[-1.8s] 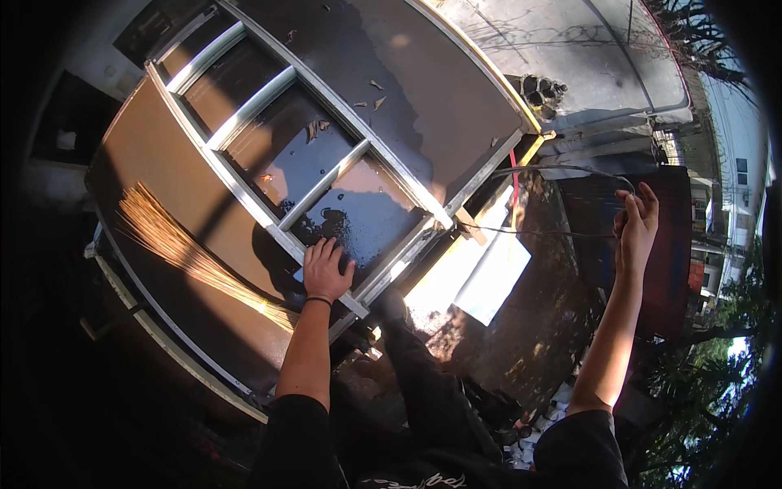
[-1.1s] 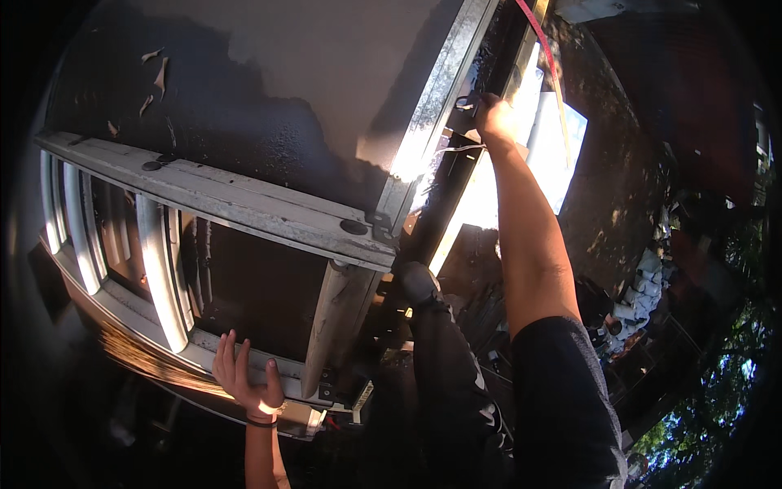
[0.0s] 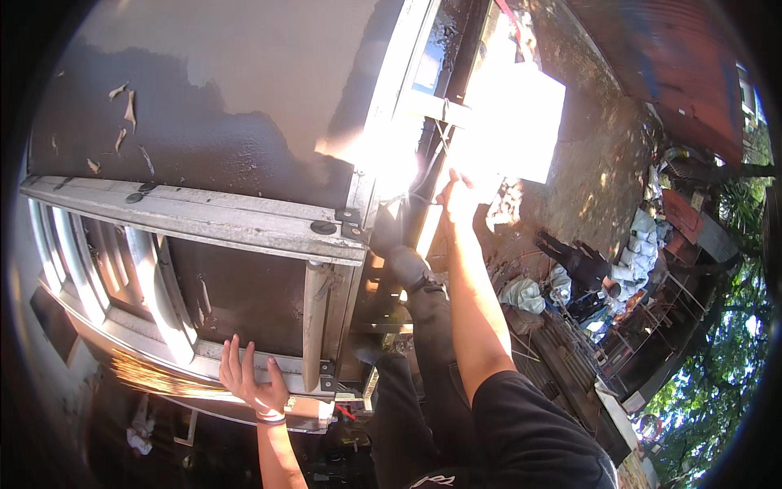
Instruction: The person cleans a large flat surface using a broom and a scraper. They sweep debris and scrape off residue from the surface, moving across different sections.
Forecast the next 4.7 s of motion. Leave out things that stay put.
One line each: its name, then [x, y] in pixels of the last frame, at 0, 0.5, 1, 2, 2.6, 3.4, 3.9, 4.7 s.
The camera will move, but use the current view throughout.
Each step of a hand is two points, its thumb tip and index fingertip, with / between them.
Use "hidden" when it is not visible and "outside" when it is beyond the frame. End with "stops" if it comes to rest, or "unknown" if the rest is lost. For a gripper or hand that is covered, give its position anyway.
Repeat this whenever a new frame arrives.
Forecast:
thin dark cord: [425, 189] [425, 223] [425, 247] [427, 87] [387, 178] [417, 117] [406, 138] [398, 141]
left hand: [267, 358]/[251, 344] [264, 341]/[250, 327] [264, 338]/[250, 323] [255, 196]/[237, 144] [241, 207]/[227, 169] [252, 206]/[246, 167] [257, 206]/[249, 164] [257, 209]/[249, 173]
right hand: [455, 173]/[454, 173] [460, 193]/[454, 201] [456, 226]/[456, 217] [455, 40]/[454, 25] [393, 125]/[408, 118] [450, 78]/[451, 77] [422, 107]/[428, 88] [425, 102]/[424, 102]

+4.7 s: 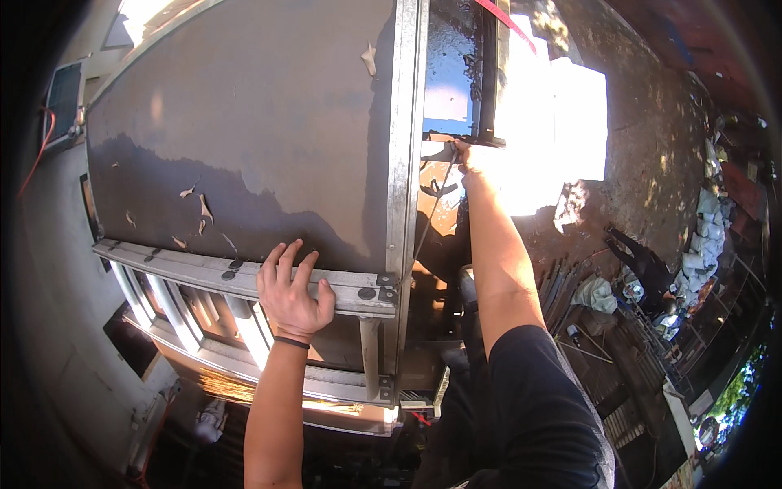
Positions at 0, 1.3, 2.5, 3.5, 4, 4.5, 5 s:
thin dark cord: [444, 181] [459, 198] [451, 202] [449, 180] [444, 200] [434, 184] [438, 181]
left hand: [322, 280]/[313, 254] [323, 282]/[315, 258] [315, 278]/[309, 260] [319, 290]/[311, 282] [319, 287]/[309, 286] [314, 289]/[308, 287] [319, 281]/[313, 282]
right hand: [461, 140]/[461, 139] [479, 144]/[478, 146] [440, 203]/[439, 209] [442, 107]/[458, 94] [434, 162]/[444, 155] [464, 195]/[460, 199] [440, 135]/[445, 138]

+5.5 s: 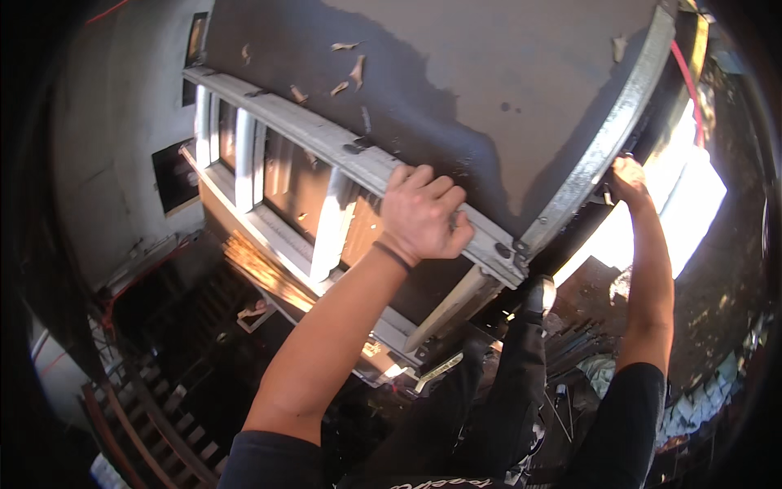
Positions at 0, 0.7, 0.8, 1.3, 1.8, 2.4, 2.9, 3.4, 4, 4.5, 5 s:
straw stick broom: [275, 279] [275, 279] [275, 279] [275, 279] [275, 279] [275, 279] [268, 301] [289, 314] [315, 351] [322, 321] [329, 311]
thin dark cord: [607, 193] hidden hidden hidden [578, 210] hidden hidden hidden hidden hidden hidden
left hand: [457, 214]/[449, 210] [481, 213]/[468, 207] [480, 214]/[467, 207] [495, 208]/[480, 203] [456, 215]/[447, 205] [467, 210]/[455, 206] [321, 294]/[306, 299] [346, 354]/[339, 351] [355, 377]/[339, 371] [337, 334]/[341, 337] [343, 331]/[348, 333]
right hand: [606, 161]/[611, 167] [629, 160]/[627, 162] [624, 168]/[624, 170] [630, 188]/[633, 181] [583, 188]/[595, 183] [587, 262]/[601, 253] [508, 248]/[543, 247] [531, 214]/[551, 210] [522, 201]/[553, 197] [499, 200]/[542, 193] [356, 307]/[328, 272]

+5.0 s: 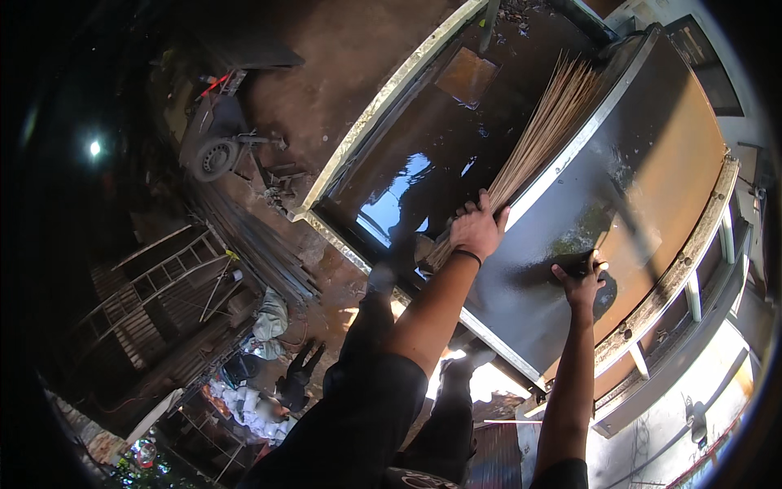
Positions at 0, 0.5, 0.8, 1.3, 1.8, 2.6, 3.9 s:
straw stick broom: [519, 165] [516, 148] [515, 155] [519, 142] [522, 132] [591, 31] [671, 204]
left hand: [505, 210]/[479, 191] [510, 205]/[473, 190] [502, 200]/[475, 193] [483, 198]/[470, 181] [474, 195]/[466, 178] [501, 105]/[479, 114] outside
right hand: [554, 270]/[598, 251] [546, 274]/[593, 258] [544, 275]/[590, 258] [537, 275]/[584, 253] [536, 273]/[580, 252] [526, 272]/[570, 255] [537, 279]/[582, 256]

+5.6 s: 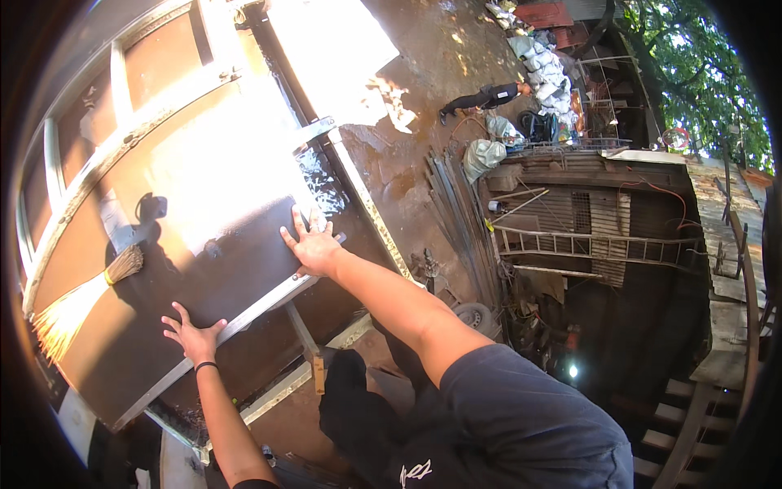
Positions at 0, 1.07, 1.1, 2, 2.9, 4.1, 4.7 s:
long-handled metal dustpan scoop: [297, 324] [297, 324] [297, 324] [302, 322] [320, 350] [458, 171] [431, 229]
left hand: [222, 328]/[171, 302] [213, 325]/[161, 302] [214, 324]/[162, 301] [210, 321]/[160, 297] [230, 259]/[182, 225] [259, 259]/[202, 225] [259, 256]/[202, 222]
right hand: [297, 278]/[281, 230] [295, 272]/[276, 226] [295, 272]/[276, 226] [301, 365]/[310, 352] [322, 384]/[320, 378] [485, 283]/[475, 268] [481, 346]/[477, 332]

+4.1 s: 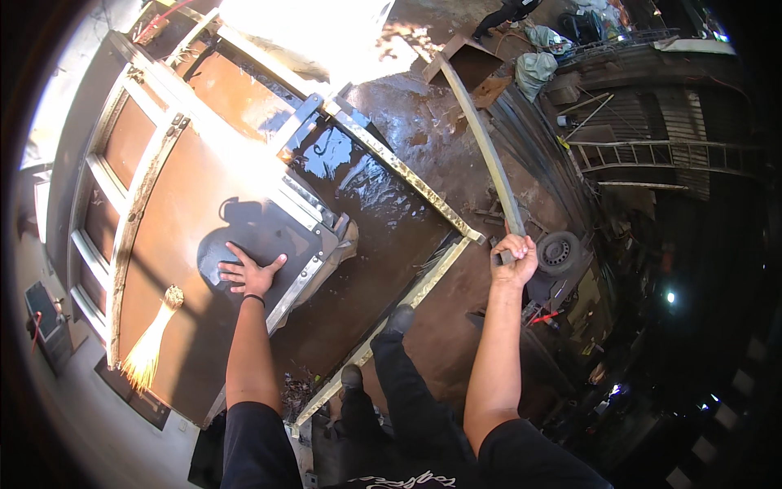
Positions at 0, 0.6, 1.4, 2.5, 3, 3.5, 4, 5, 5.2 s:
long-handled metal dustpan scoop: [464, 104] [431, 192] [352, 358] [374, 323] [351, 351] [418, 282] [375, 310] [436, 275] [438, 266]
right hand: [530, 236]/[514, 219] [514, 326]/[511, 307] [387, 382]/[389, 383] [410, 379]/[413, 370] [394, 355]/[394, 357] [482, 339]/[481, 329] [422, 354]/[425, 351] [504, 336]/[508, 333] [507, 341]/[506, 325]

